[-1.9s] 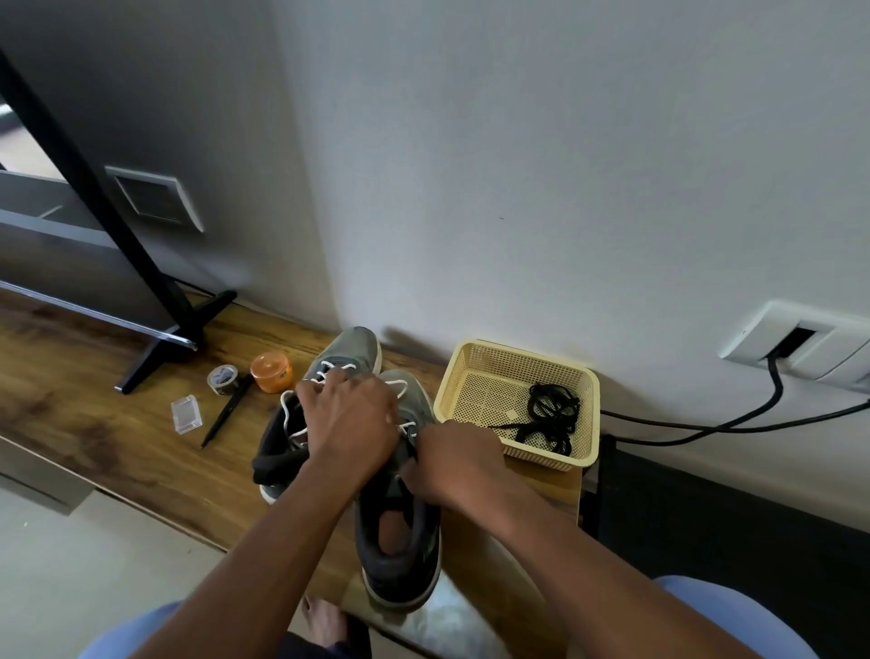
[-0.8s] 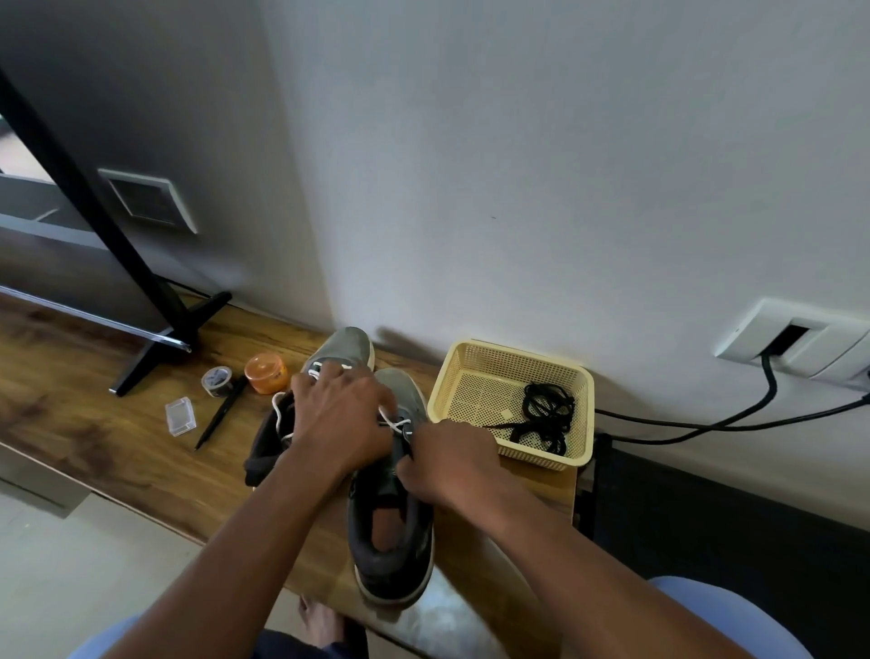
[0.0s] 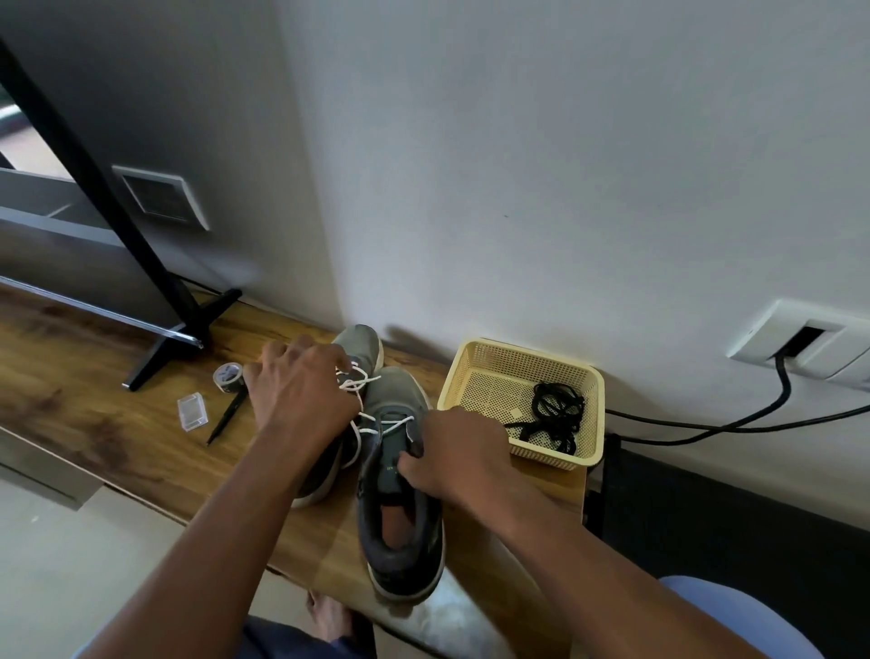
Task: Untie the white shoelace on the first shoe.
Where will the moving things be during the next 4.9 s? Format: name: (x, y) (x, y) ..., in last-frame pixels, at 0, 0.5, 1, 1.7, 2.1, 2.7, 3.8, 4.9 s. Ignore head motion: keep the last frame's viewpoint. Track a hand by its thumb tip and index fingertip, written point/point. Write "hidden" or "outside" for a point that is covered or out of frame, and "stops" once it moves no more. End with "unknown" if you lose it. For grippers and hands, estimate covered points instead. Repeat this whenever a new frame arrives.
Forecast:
left hand: (344, 390)/(350, 368) (363, 443)/(343, 467) (378, 446)/(356, 442) (373, 437)/(359, 429) (374, 441)/(357, 440) (387, 444)/(363, 459) (368, 464)/(354, 468) (385, 428)/(358, 429)
right hand: (397, 446)/(425, 437) (383, 431)/(385, 418) (399, 422)/(389, 423) (393, 432)/(398, 424) (407, 411)/(404, 394) (407, 408)/(404, 389) (394, 443)/(404, 436) (408, 432)/(400, 429)

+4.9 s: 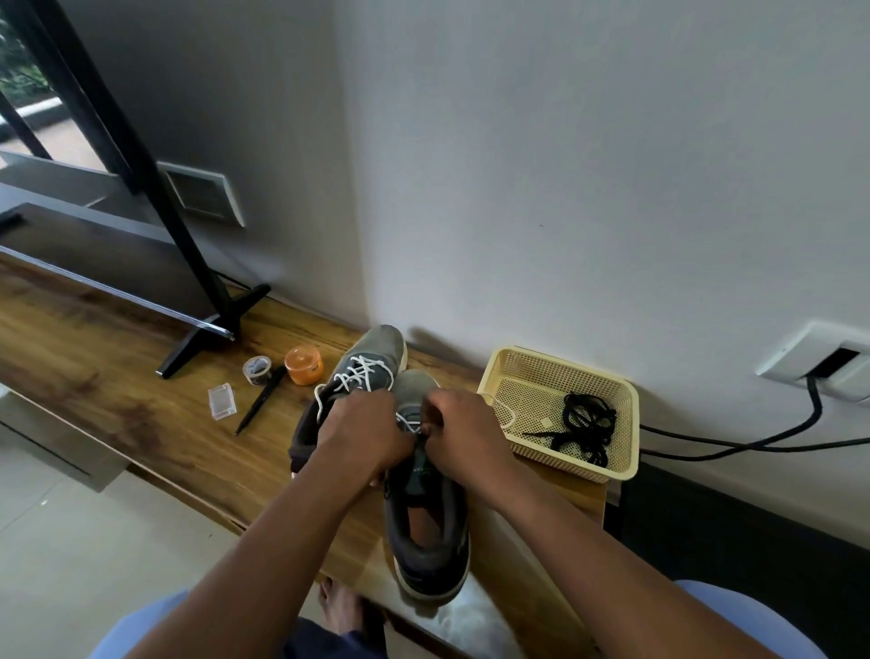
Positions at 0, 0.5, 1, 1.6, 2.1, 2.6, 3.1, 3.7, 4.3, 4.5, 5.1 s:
white shoelace: (411, 423) (434, 409) (479, 423) (417, 418) (449, 418) (460, 415) (444, 417) (449, 418) (439, 418) (440, 419) (424, 405)
left hand: (412, 427)/(385, 427) (388, 426)/(384, 412) (406, 426)/(419, 415) (358, 362)/(362, 355) (425, 407)/(433, 398) (420, 414)/(427, 416) (417, 401)/(427, 392) (435, 408)/(423, 412) (425, 402)/(407, 407) (428, 411)/(417, 416) (447, 365)/(440, 382)
right hand: (434, 432)/(428, 429) (463, 400)/(454, 397) (474, 490)/(493, 511) (437, 461)/(473, 461) (426, 435)/(439, 436) (442, 438)/(442, 437) (438, 440)/(440, 428) (441, 438)/(441, 433) (435, 446)/(448, 437) stops

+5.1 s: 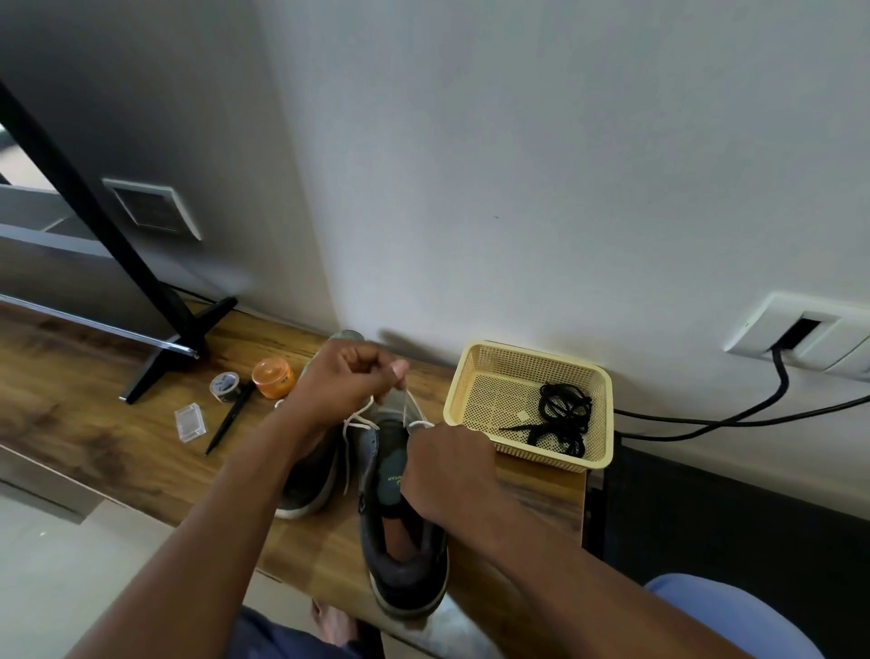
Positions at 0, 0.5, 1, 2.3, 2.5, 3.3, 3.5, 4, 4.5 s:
grey and black sneaker: (397, 500) (393, 506) (397, 513) (400, 509) (402, 508) (400, 517) (400, 517) (401, 506) (399, 504)
white shoelace: (387, 412) (377, 412) (374, 425) (383, 453) (382, 449) (365, 427) (392, 441) (365, 451) (352, 480)
left hand: (409, 368)/(402, 386) (403, 362)/(392, 393) (398, 392)/(391, 409) (408, 434)/(364, 442) (396, 417)/(363, 438) (406, 381)/(402, 409) (402, 390)/(400, 437) (355, 425)/(342, 447) (359, 433)/(350, 437)
right hand: (406, 452)/(417, 435) (406, 455)/(417, 442) (405, 457)/(418, 439) (411, 450)/(416, 434) (411, 449)/(415, 407) (395, 412)/(394, 408) (375, 418)/(393, 432) (392, 440)/(393, 432) (399, 424)/(405, 428)

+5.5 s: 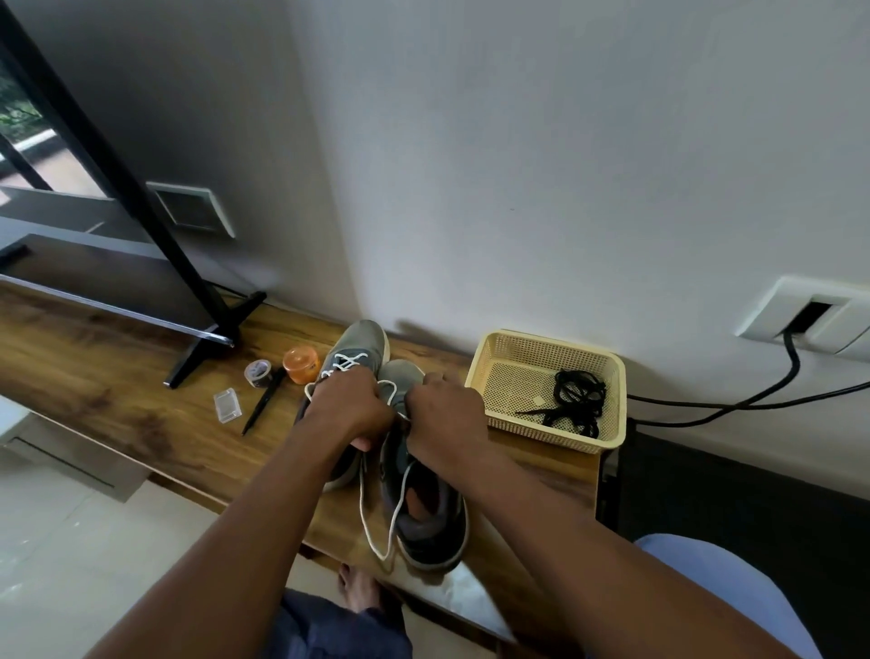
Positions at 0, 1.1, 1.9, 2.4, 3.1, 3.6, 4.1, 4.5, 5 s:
grey and black sneaker: (416, 476) (422, 470) (415, 474) (417, 473) (422, 473) (424, 473) (421, 469) (431, 502) (431, 502)
white shoelace: (387, 469) (444, 356) (428, 506) (428, 513) (439, 491) (434, 510) (486, 372) (534, 343) (542, 383)
left hand: (379, 411)/(371, 420) (379, 417)/(376, 409) (386, 422)/(375, 426) (378, 407)/(371, 415) (391, 404)/(381, 394) (377, 394)/(379, 389) (390, 405)/(385, 391) (474, 452)/(490, 459) (512, 383)/(526, 383)
right hand: (419, 416)/(414, 407) (479, 261)/(468, 276) (401, 424)/(406, 409) (408, 394)/(415, 403) (413, 409)/(418, 421) (409, 396)/(422, 418) (485, 292)/(496, 306) (521, 263)/(535, 275) (509, 332)/(514, 344)

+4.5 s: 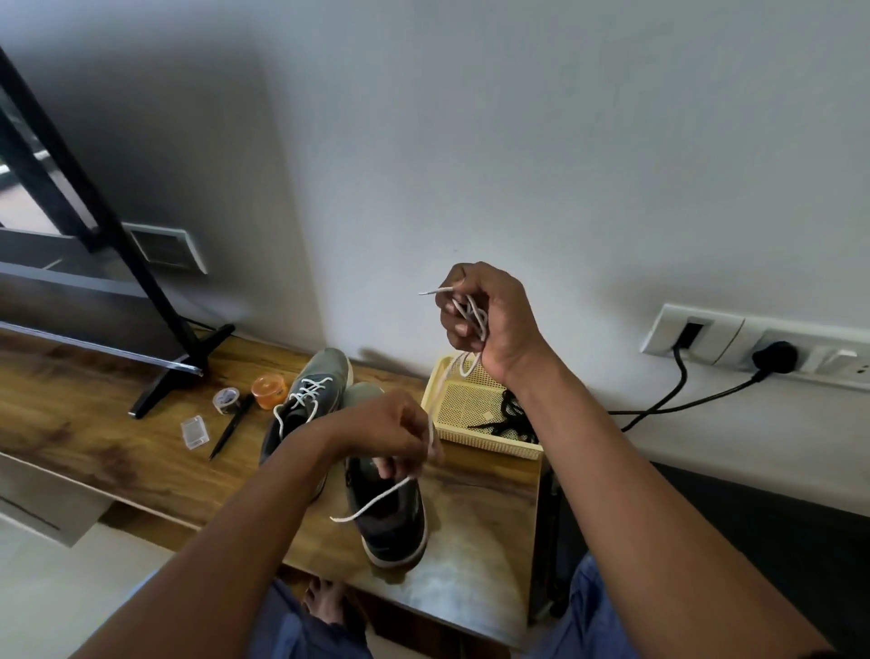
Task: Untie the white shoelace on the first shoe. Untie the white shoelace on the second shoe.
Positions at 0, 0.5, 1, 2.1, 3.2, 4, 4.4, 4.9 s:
grey and black sneaker: (383, 486) (383, 486) (383, 486) (353, 439) (348, 403) stops
grey and black sneaker: (302, 412) (302, 412) (302, 412) (300, 435) (299, 471) stops
white shoelace: (462, 351) (474, 384) (464, 474) (431, 450) stops
white shoelace: (304, 395) (304, 395) (304, 395) (304, 395) (311, 436) (305, 438) (311, 432) (299, 437)
left hand: (426, 453)/(440, 459) (455, 390)/(466, 390) (429, 458)/(437, 463) (277, 438)/(284, 421) (295, 445)/(295, 438) (282, 425)/(285, 430) (298, 443)/(295, 445) (273, 426)/(269, 425)
right hand: (455, 292)/(466, 301) (453, 349)/(457, 359) (472, 450)/(477, 446) (374, 431)/(378, 421) (321, 452)/(336, 442) (317, 447)/(323, 439) stops

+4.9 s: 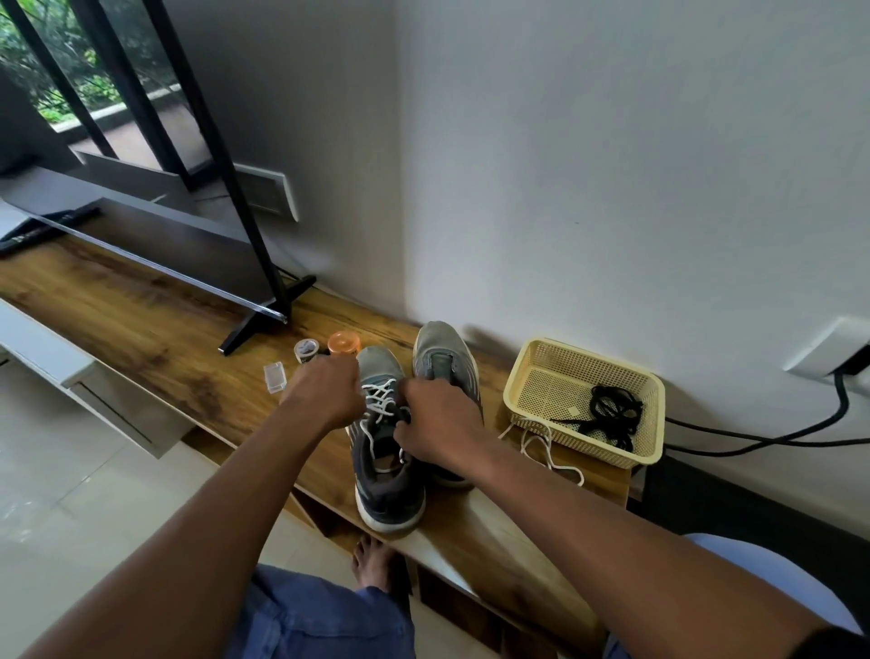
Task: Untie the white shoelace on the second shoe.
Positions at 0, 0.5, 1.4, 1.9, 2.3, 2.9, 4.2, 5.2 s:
white shoelace: (378, 401) (376, 399) (397, 399) (380, 403) (393, 403) (375, 411) (365, 419) (361, 405)
left hand: (356, 386)/(352, 385) (332, 373)/(339, 380) (390, 406)/(387, 402) (357, 388)/(368, 387) (383, 413)/(385, 405) (369, 404)/(365, 409) (360, 417)/(354, 420) (348, 418)/(349, 417)
right hand: (403, 420)/(403, 404) (404, 423)/(401, 399) (396, 426)/(400, 406) (399, 428)/(405, 413) (398, 422)/(410, 425) (402, 422)/(402, 435) (377, 413)/(377, 413) (370, 410)/(380, 412)

